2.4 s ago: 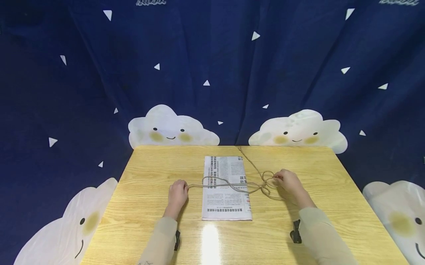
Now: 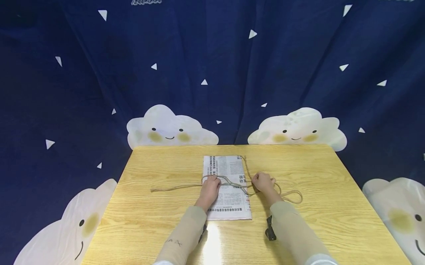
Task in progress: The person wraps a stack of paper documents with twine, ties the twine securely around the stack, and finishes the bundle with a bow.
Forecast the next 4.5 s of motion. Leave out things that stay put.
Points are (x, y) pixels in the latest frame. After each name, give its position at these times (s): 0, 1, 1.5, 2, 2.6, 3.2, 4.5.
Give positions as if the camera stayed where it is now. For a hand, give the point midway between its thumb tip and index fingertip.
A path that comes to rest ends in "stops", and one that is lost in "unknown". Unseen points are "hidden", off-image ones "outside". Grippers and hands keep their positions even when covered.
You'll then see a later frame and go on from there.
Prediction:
left hand: (222, 184) (194, 185) (211, 181) (216, 181) (196, 180) (199, 178) (194, 184)
right hand: (257, 180) (313, 187) (281, 175) (256, 189) (282, 178) (277, 178) (273, 181)

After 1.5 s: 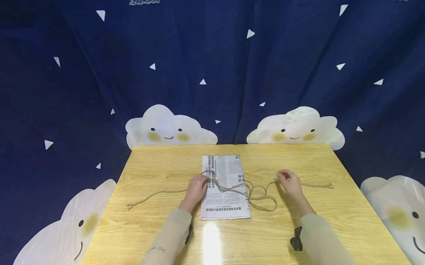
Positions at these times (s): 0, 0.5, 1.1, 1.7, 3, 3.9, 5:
length of brown twine: (231, 189) (230, 188) (230, 177) (230, 178) (229, 181) stops
left hand: (210, 180) (215, 181) (195, 180) (198, 178) (193, 184) (181, 177) (196, 182)
right hand: (280, 174) (255, 188) (281, 177) (276, 177) (272, 180) (271, 181) (260, 185)

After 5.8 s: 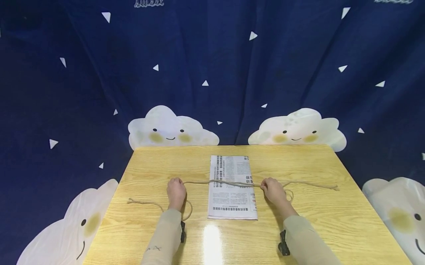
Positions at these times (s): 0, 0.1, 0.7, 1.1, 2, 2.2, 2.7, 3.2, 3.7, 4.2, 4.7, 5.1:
length of brown twine: (232, 183) (232, 183) (231, 184) (231, 183) (228, 187) (230, 190) (231, 190) (230, 187) (229, 189) (234, 190) stops
left hand: (185, 183) (189, 180) (207, 184) (204, 184) (222, 205) (226, 212) (219, 209) (210, 191) (209, 184) (209, 186) (209, 194) (206, 198)
right hand: (263, 187) (261, 186) (258, 186) (260, 185) (249, 173) (249, 175) (252, 180) (256, 202) (248, 214) (259, 192) (265, 186) (266, 188)

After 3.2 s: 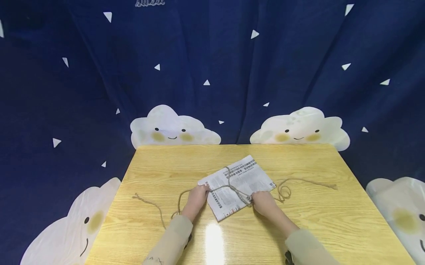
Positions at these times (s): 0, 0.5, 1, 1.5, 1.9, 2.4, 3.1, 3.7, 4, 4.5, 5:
stack of folded newspapers: (236, 186) (236, 191) (236, 191) (237, 191) (237, 191) (237, 191) (238, 190) (239, 191) (239, 193) (241, 189) (240, 175)
length of brown twine: (232, 186) (231, 189) (236, 190) (239, 190) (239, 191) (239, 191) (239, 191) (240, 192) (241, 194) (242, 192) (241, 174)
left hand: (211, 190) (211, 183) (210, 186) (210, 193) (208, 197) (207, 197) (205, 193) (206, 192) (207, 193) (207, 187) (205, 171)
right hand: (258, 202) (250, 213) (260, 192) (267, 185) (268, 187) (269, 184) (269, 187) (272, 188) (272, 190) (275, 189) (278, 176)

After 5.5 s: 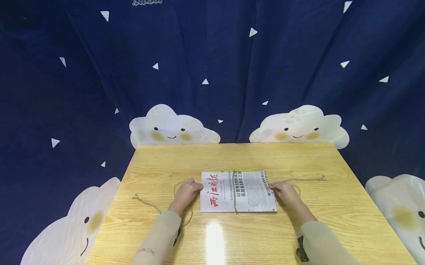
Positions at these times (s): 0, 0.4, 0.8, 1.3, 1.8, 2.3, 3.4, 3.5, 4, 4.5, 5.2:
left hand: (204, 188) (207, 187) (214, 185) (214, 184) (195, 185) (193, 172) (231, 186) (230, 185) (210, 188) stops
right hand: (272, 188) (272, 188) (267, 184) (265, 185) stops

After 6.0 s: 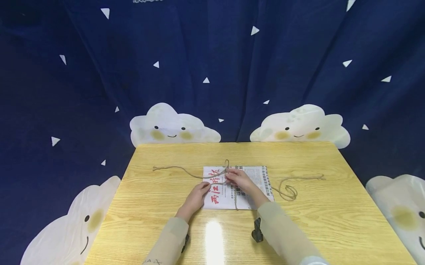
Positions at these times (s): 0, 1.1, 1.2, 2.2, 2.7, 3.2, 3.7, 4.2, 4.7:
right hand: (229, 171) (296, 163) (299, 166) (298, 179) (314, 190) unknown

